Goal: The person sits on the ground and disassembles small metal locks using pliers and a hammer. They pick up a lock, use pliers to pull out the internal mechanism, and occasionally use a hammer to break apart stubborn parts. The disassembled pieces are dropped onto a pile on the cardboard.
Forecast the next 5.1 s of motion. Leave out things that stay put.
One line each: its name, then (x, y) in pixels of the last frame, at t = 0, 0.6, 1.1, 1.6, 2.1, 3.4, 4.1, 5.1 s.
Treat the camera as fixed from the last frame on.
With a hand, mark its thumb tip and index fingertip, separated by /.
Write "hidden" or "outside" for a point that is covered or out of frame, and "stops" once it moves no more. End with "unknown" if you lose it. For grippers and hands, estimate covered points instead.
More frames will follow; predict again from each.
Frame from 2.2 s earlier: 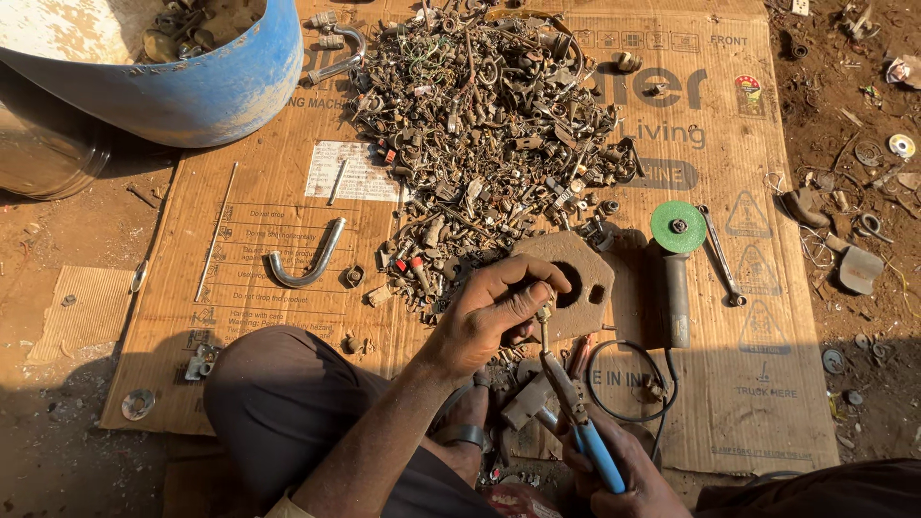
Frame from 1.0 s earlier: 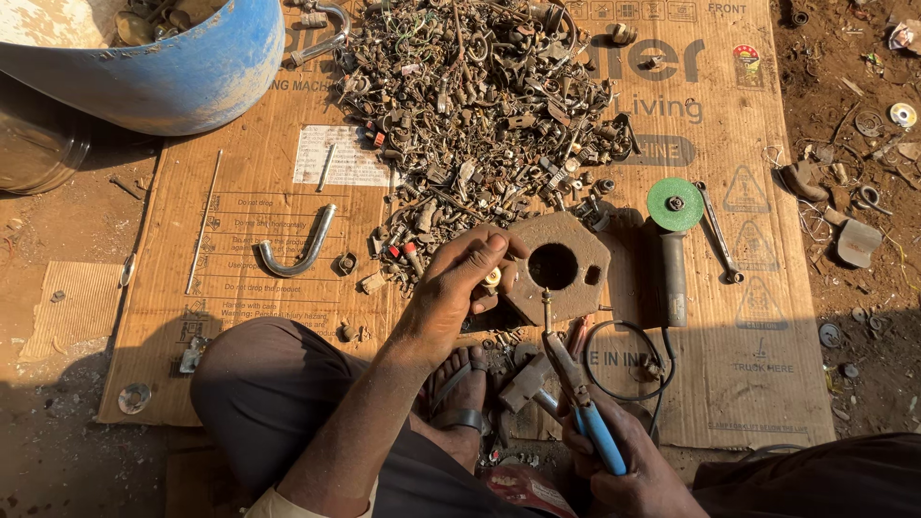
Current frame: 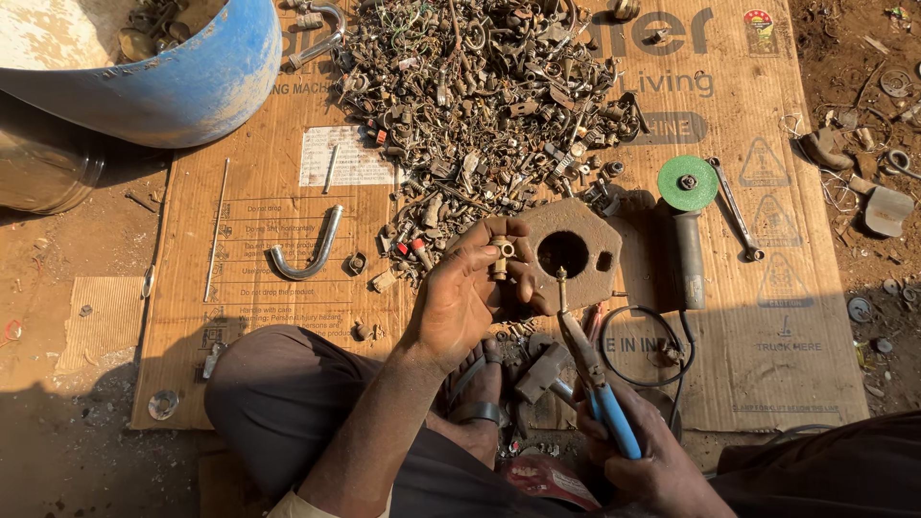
blue-handled pliers: (596, 381) (584, 393) (581, 391) (577, 380) (614, 348) (648, 418) hidden (680, 357)
thin brass valve stem: (563, 289) (545, 305) hidden hidden hidden hidden hidden hidden
short tube with brass ends: hidden hidden hidden hidden hidden hidden (550, 134) (610, 269)
left hand: (490, 248)/(526, 233) (476, 242)/(516, 246) (536, 275)/(532, 279) (137, 1)/outside (441, 241)/(455, 205) (518, 188)/(522, 178) (550, 132)/(547, 133) (599, 271)/(623, 270)
right hand: (613, 474)/(585, 403) (606, 472)/(591, 397) (602, 465)/(590, 399) (602, 444)/(590, 386) (613, 413)/(615, 372) (677, 438)/(676, 428) (676, 420)/(668, 403) (723, 393)/(710, 366)

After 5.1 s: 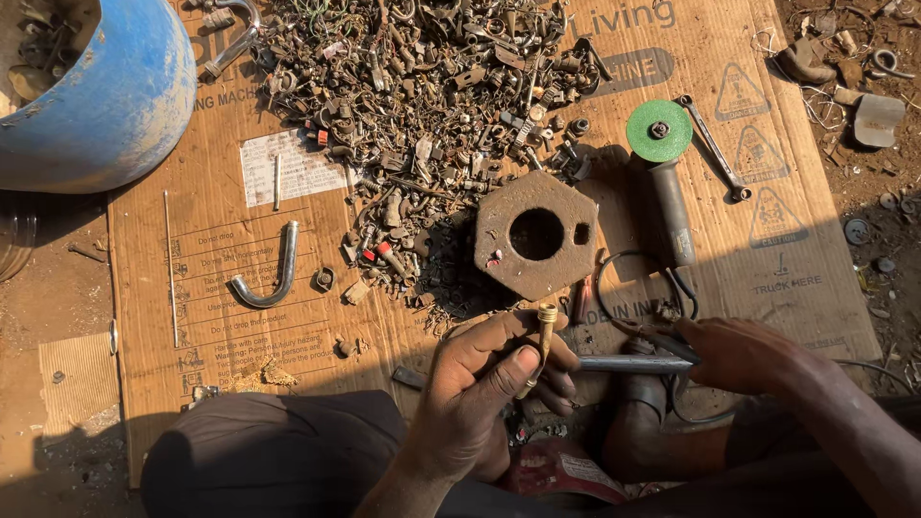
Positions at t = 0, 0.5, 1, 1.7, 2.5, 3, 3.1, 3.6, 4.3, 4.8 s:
blue-handled pliers: (659, 340) (658, 344) (642, 284) (626, 318) (654, 342) (654, 381) (662, 403) (667, 433) (662, 375) (612, 352)
short tube with brass ends: (543, 342) (546, 314) (558, 331) (574, 351) (590, 372) (591, 401) (593, 414) (597, 436) (607, 400) (595, 409)
left hand: (527, 354)/(559, 334) (541, 344)/(546, 291) (549, 342)/(553, 303) (577, 375)/(606, 343) (571, 363)/(571, 342) (594, 397)/(581, 365) (600, 399)/(585, 361) (605, 402)/(593, 368) (626, 403)/(615, 372) (624, 394)/(613, 362)
right hand: (703, 374)/(690, 343) (695, 378)/(680, 341) (676, 344)/(656, 293) (615, 367)/(592, 362) (623, 385)/(605, 381) (618, 445)/(591, 419) (620, 464)/(597, 436) (619, 481)/(598, 450) (627, 437)/(599, 420) (620, 415)/(584, 386)

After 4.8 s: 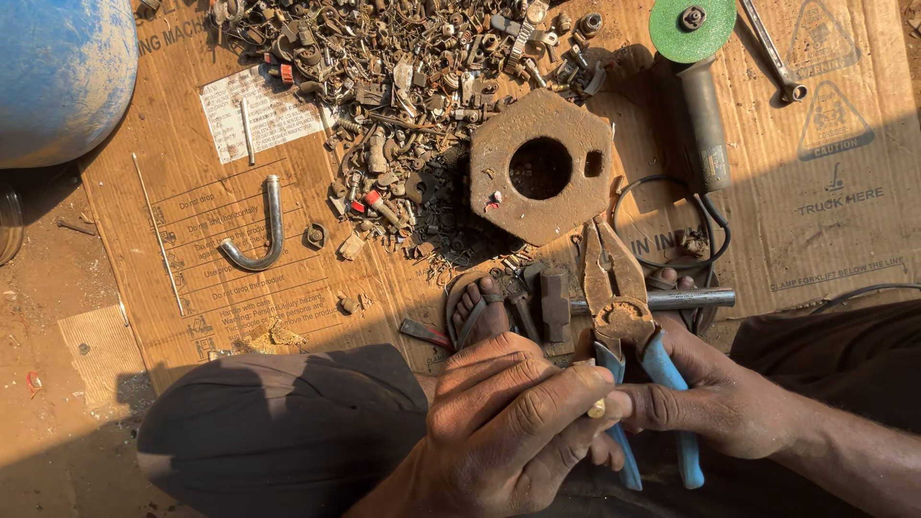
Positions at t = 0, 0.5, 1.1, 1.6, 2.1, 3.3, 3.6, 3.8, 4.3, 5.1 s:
blue-handled pliers: (623, 319) (621, 332) (610, 309) (669, 283) (658, 261) (610, 261) (600, 259) (601, 259) (611, 250) (619, 316)
short tube with brass ends: (594, 403) (570, 350) (552, 324) (578, 326) (589, 343) (529, 287) (534, 281) (554, 301) hidden hidden
left hand: (617, 414)/(603, 376) (542, 345)/(549, 323) (518, 296)/(515, 311) (521, 313)/(546, 337) (531, 325)/(574, 357) (490, 279)/(514, 299) (498, 270)/(520, 291) (522, 294)/(524, 289) (74, 266)/(67, 203) (461, 226)/(465, 218)
right hand: (630, 395)/(592, 356) (610, 398)/(587, 380) (586, 360)/(591, 364) (634, 342)/(618, 349) (633, 324)/(602, 327) (606, 284)/(601, 286) (599, 292)/(605, 268) (603, 296)/(607, 276) (622, 280)/(627, 272) (660, 351)/(632, 295)

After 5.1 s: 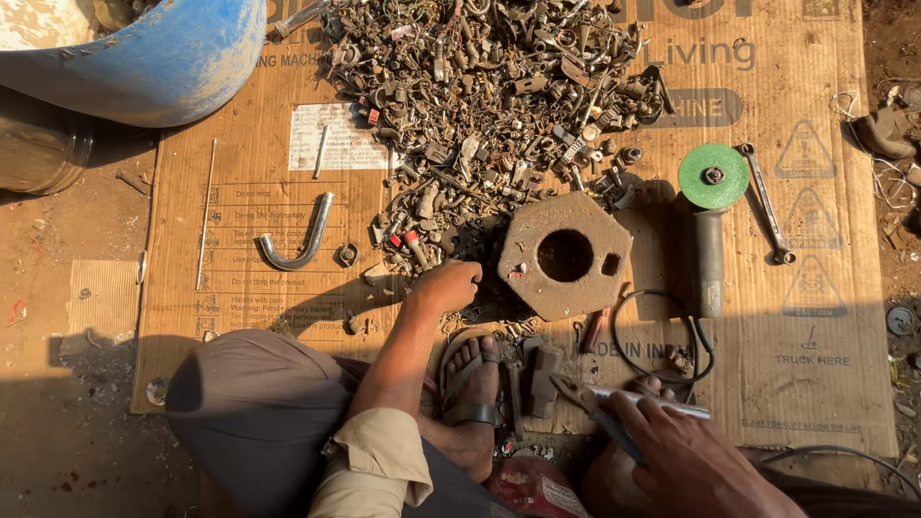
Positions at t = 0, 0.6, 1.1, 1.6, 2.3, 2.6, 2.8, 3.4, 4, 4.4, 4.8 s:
blue-handled pliers: (602, 413) (630, 447) (622, 448) (620, 429) (630, 426) (628, 429) (628, 431) (626, 437) (625, 440) (622, 421) (611, 360)
flat silvery metal scrap: hidden (462, 155) (468, 157) (477, 159) (632, 318) (672, 408) (662, 408) (262, 245) stops
notched metal lock plate assembly: hidden hidden hidden hidden hidden hidden hidden hidden hidden (422, 171) (500, 139)
left hand: (472, 288)/(476, 282) (464, 166)/(455, 151) (471, 173)/(469, 135) (473, 163)/(477, 147) (604, 325)/(655, 282) (650, 412)/(720, 381) (634, 400)/(703, 372) (335, 206)/(336, 201) (433, 179)/(437, 155) (431, 174)/(419, 166) (502, 157)/(485, 142)
right hand: (633, 457)/(617, 396) (637, 469)/(635, 446) (645, 463)/(637, 433) (652, 463)/(635, 420) (675, 446)/(634, 400) (668, 453)/(670, 451) (655, 446)/(651, 433) (668, 458)/(643, 421) (654, 456)/(640, 420) (660, 465)/(632, 406) (648, 417)/(628, 345)

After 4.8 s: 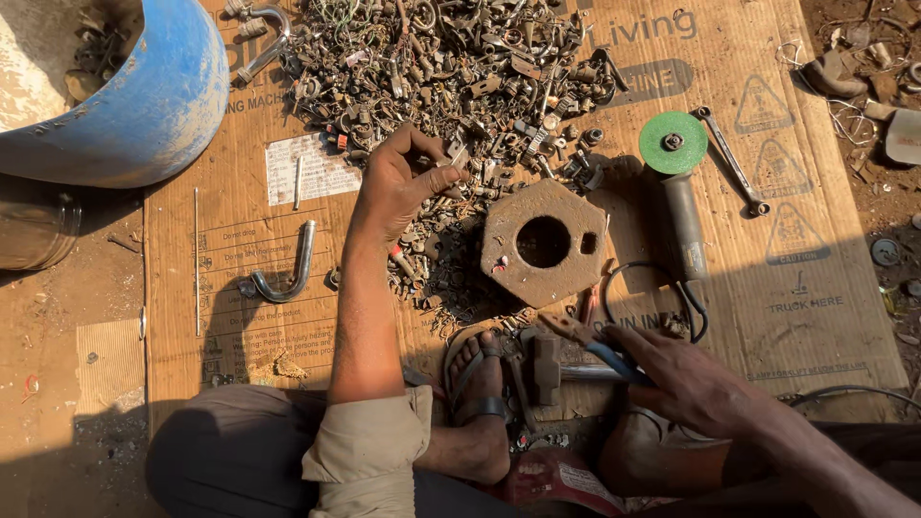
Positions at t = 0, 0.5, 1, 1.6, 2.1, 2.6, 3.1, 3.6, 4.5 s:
blue-handled pliers: (593, 347) (682, 275) (684, 292) (700, 301) (697, 306) (682, 314) (660, 314) (671, 356) (677, 353)
notched metal lock plate assembly: (453, 155) (604, 317) (639, 321) (638, 355) (643, 366) (630, 342) (598, 314) (559, 349) (578, 360)
left hand: (458, 172)/(441, 160) (616, 357)/(586, 331) (636, 366)/(610, 335) (633, 374)/(594, 365) (603, 366)/(593, 374) (617, 359)/(606, 332) (612, 336)/(607, 302) (570, 373)/(568, 324) (569, 384)/(572, 338)
right hand: (634, 395)/(607, 330) (636, 322)/(640, 301) (633, 336)/(638, 304) (653, 359)/(643, 326) (660, 361)/(644, 320) (639, 364)/(638, 333) (642, 361)/(634, 329) (674, 378)/(644, 328) (716, 359)/(683, 328)

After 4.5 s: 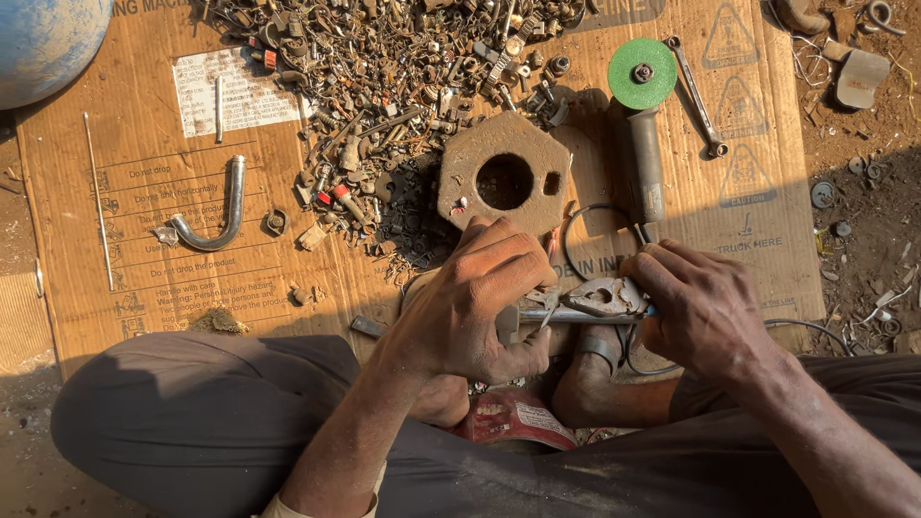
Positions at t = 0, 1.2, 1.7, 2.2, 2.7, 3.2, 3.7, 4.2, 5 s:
blue-handled pliers: (630, 299) (642, 278) (636, 283) (642, 278) (638, 281) (646, 289) (647, 299) (645, 293) (649, 300)
notched metal lock plate assembly: (547, 312) (569, 296) (572, 296) (573, 293) (576, 296) (587, 311) (589, 326) (587, 316) (576, 315)
left hand: (537, 338)/(541, 289) (580, 329)/(560, 280) (586, 326)/(562, 285) (586, 321)/(557, 276) (594, 331)/(567, 278) (597, 344)/(574, 307) (600, 354)/(581, 314) (598, 344)/(574, 301) (578, 349)/(570, 298)
right hand: (666, 304)/(638, 275) (668, 292)/(646, 235) (654, 291)/(631, 244) (669, 288)/(648, 232) (663, 289)/(639, 241) (657, 301)/(634, 247) (611, 295)/(640, 251) (659, 307)/(636, 248) (661, 314)/(641, 263)

